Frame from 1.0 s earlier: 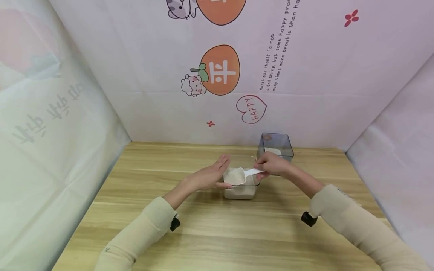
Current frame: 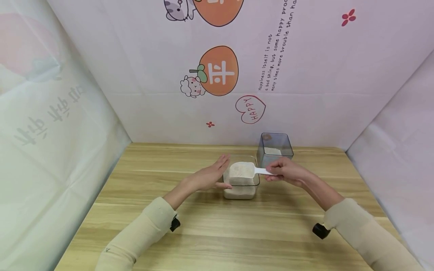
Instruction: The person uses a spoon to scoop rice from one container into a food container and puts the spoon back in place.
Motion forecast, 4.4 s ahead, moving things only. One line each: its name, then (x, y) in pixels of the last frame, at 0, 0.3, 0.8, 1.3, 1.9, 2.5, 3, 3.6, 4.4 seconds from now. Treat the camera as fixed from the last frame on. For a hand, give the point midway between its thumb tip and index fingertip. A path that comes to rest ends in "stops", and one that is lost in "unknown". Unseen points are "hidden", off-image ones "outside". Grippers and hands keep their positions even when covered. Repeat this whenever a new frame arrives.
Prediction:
white plastic scoop: (250, 171) (252, 169) (259, 167) (270, 161) (292, 149) (302, 145) stops
right hand: (269, 172) (272, 173) (281, 171) (294, 166) (316, 155) (325, 148) (325, 145) stops

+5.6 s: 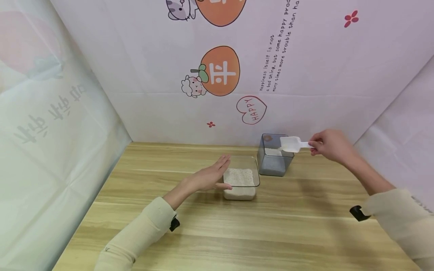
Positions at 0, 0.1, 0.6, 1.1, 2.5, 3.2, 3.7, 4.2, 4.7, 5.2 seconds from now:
white plastic scoop: (295, 145) (292, 146) (285, 143) (260, 160) (247, 179) (242, 178) (244, 176) (250, 176) (256, 172) (268, 163)
right hand: (312, 146) (310, 148) (305, 146) (278, 160) (258, 176) (260, 177) (264, 177) (270, 181) (277, 178) (289, 170)

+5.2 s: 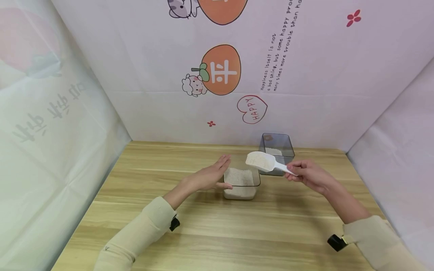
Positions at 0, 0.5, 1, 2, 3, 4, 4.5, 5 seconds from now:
white plastic scoop: (269, 163) (285, 153) (294, 145) (291, 141) (292, 141) (286, 142) (260, 164) hidden
right hand: (290, 169) (307, 162) (317, 152) (309, 145) (309, 145) (305, 147) (278, 159) unknown

